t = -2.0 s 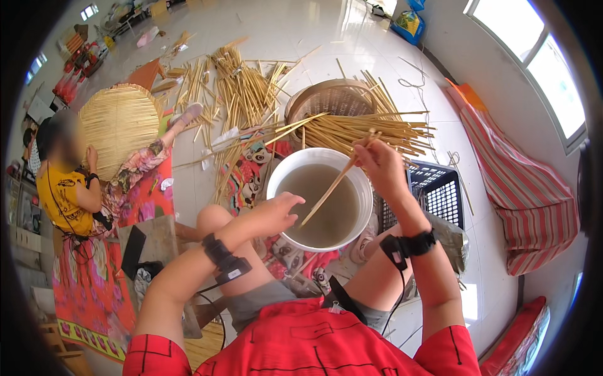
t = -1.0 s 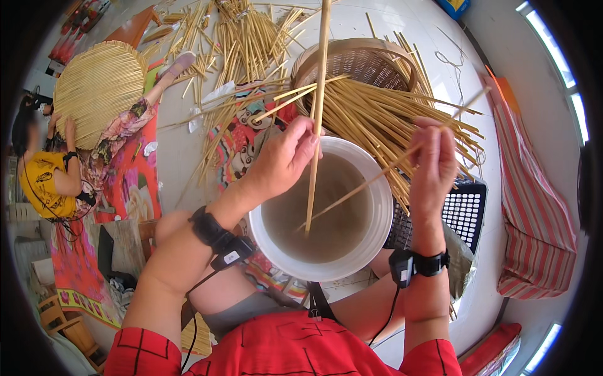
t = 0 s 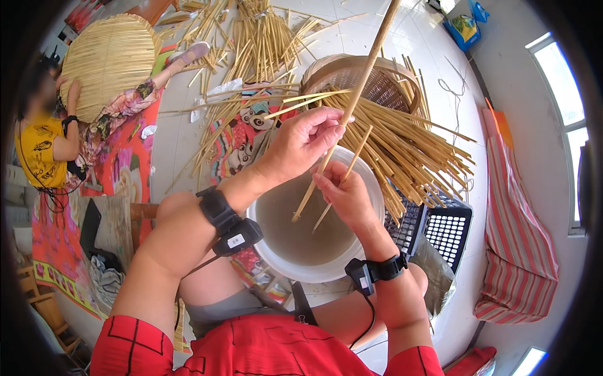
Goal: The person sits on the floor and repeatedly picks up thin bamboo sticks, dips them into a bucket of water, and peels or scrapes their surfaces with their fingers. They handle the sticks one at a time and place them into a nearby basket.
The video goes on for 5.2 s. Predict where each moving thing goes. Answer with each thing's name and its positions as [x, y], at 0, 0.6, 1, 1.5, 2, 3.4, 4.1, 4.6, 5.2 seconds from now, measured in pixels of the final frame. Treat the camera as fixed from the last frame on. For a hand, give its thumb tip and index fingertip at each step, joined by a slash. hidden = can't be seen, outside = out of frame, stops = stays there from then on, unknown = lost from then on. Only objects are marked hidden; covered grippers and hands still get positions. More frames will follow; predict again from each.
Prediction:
thick bamboo stick: [349, 113] [388, 146] [386, 148] [385, 151] [376, 156] [346, 162] [334, 171] [352, 162] [333, 171]
thin bamboo stick: [344, 178] [396, 165] [392, 170] [393, 170] [393, 167] [352, 170] [354, 167] [394, 153] [359, 163]
left hand: [339, 130]/[346, 117] [326, 208]/[335, 208] [325, 201]/[320, 215] [328, 210]/[335, 214] [301, 213]/[297, 206] [315, 200]/[314, 193] [337, 176]/[333, 177] [290, 212]/[288, 207] [333, 175]/[334, 178]
right hand: [315, 177]/[314, 176] [387, 139]/[385, 146] [388, 140]/[384, 150] [387, 142]/[382, 149] [388, 140]/[383, 144] [338, 172]/[333, 175] [337, 165]/[338, 166] [377, 144]/[374, 147] [341, 164]/[334, 165]

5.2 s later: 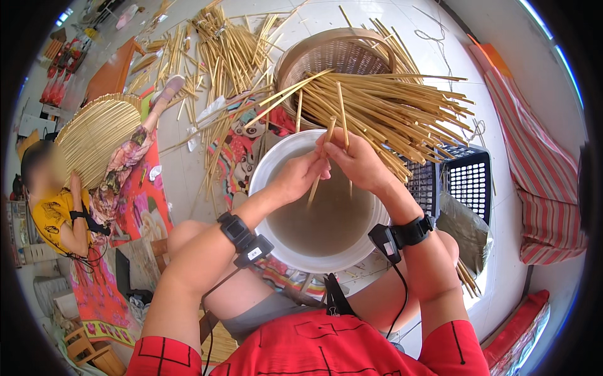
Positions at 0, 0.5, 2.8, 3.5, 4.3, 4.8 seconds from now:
thick bamboo stick: [323, 156] [344, 141] [401, 140] [397, 123] [259, 131] [222, 106]
thin bamboo stick: [346, 140] [374, 116] [451, 130] [444, 141] [381, 165] [350, 154]
left hand: [325, 161]/[329, 163] [311, 202]/[307, 203] [314, 194]/[297, 198] [333, 189]/[340, 171] [266, 121]/[283, 125] [276, 133]/[277, 138]
right hand: [327, 147]/[322, 150] [357, 107]/[348, 123] [474, 97]/[460, 92] [490, 108]/[479, 107] [384, 127]/[379, 125] [329, 163]/[329, 168]

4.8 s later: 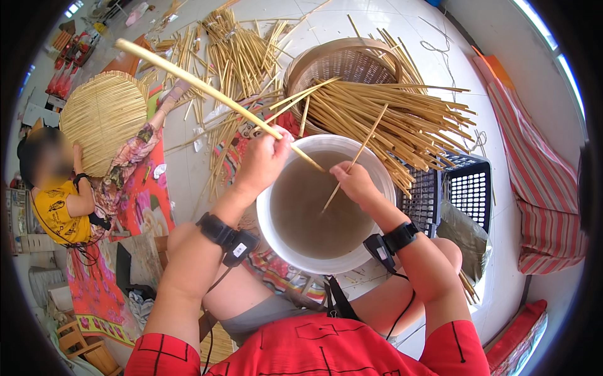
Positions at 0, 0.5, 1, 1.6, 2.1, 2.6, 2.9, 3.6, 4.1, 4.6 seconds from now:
thick bamboo stick: [236, 106] [280, 90] [350, 119] [350, 123] [359, 121] [362, 124] [363, 122] [363, 122] [357, 129] [359, 128]
thin bamboo stick: [355, 160] [342, 157] [343, 157] [349, 145] [358, 133] [366, 131] [359, 132] [368, 132] [365, 134] [362, 135]
left hand: [287, 135]/[287, 141] [310, 153]/[305, 153] [310, 169]/[309, 158] [331, 180]/[335, 187] [332, 184]/[337, 191] [333, 178]/[343, 183] [324, 173]/[327, 191] [330, 180]/[336, 188] [331, 168]/[342, 183] [324, 173]/[340, 180]
right hand: [335, 168]/[334, 173] [325, 179]/[320, 178] [323, 176]/[327, 177] [332, 159]/[334, 167] [341, 145]/[343, 154] [345, 142]/[344, 152] [341, 143]/[339, 154] [348, 135]/[346, 146] [345, 141]/[339, 151] [344, 142]/[338, 153]

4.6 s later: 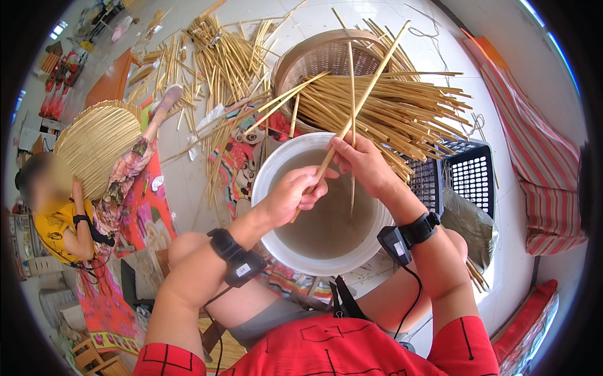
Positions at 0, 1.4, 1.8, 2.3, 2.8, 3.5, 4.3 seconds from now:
thick bamboo stick: [350, 122] [352, 117] [353, 115] [368, 115] [355, 118] [335, 137] [370, 118]
thin bamboo stick: [353, 130] [348, 130] [350, 129] [375, 121] [357, 130] [327, 127] [377, 110]
left hand: [317, 173]/[334, 178] [313, 174]/[322, 186] [314, 172]/[320, 191] [316, 175]/[328, 176] [324, 192]/[328, 195] [321, 169]/[325, 185] [296, 210]/[292, 201]
right hand: [335, 139]/[330, 150] [328, 146]/[328, 155] [327, 146]/[330, 156] [354, 122]/[353, 132] [338, 148]/[340, 155] [326, 147]/[329, 158] [365, 111]/[366, 123]

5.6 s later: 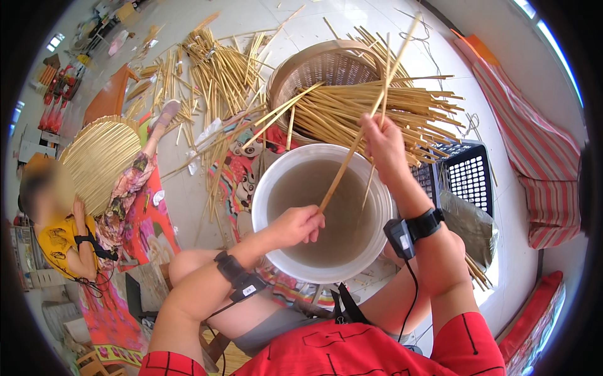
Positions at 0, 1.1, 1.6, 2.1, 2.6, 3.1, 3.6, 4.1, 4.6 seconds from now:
thick bamboo stick: [366, 126] [325, 137] [329, 115] [345, 109] [284, 115] stops
thin bamboo stick: [381, 127] [352, 155] [367, 166] [369, 167] [371, 158] [371, 146] [338, 151] [342, 132] [370, 133]
left hand: [322, 217]/[319, 227] [323, 185]/[320, 203] [338, 149]/[335, 139] [356, 141]/[360, 122] [306, 180]/[305, 160] [317, 209]/[325, 205] [310, 198]/[312, 187] [323, 201]/[329, 197] [317, 213]/[321, 220]
right hand: [364, 115]/[362, 126] [335, 158]/[334, 164] [349, 165]/[341, 175] [352, 164]/[343, 179] [347, 152]/[351, 174] [348, 139]/[353, 162] [335, 185]/[340, 184] [332, 155]/[336, 163] [368, 121]/[365, 137]

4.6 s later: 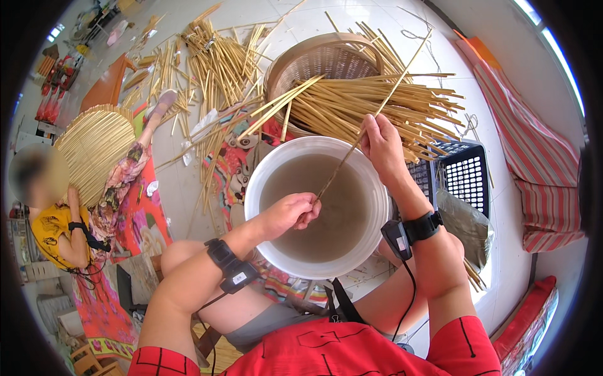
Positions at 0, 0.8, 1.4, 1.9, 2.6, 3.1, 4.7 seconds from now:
thin bamboo stick: [368, 127] [347, 140] [341, 145] [367, 133] [376, 126] [359, 137] [353, 138]
left hand: [311, 206]/[316, 215] [312, 190]/[319, 201] [317, 175]/[325, 189] [311, 197]/[317, 210] [317, 189]/[321, 203] [321, 178]/[328, 192] [309, 200]/[304, 193]
right hand: [367, 115]/[363, 131] [340, 136]/[334, 153] [327, 155]/[323, 169] [368, 120]/[365, 135] [373, 119]/[367, 133] [349, 136]/[345, 149] [328, 170]/[332, 176]

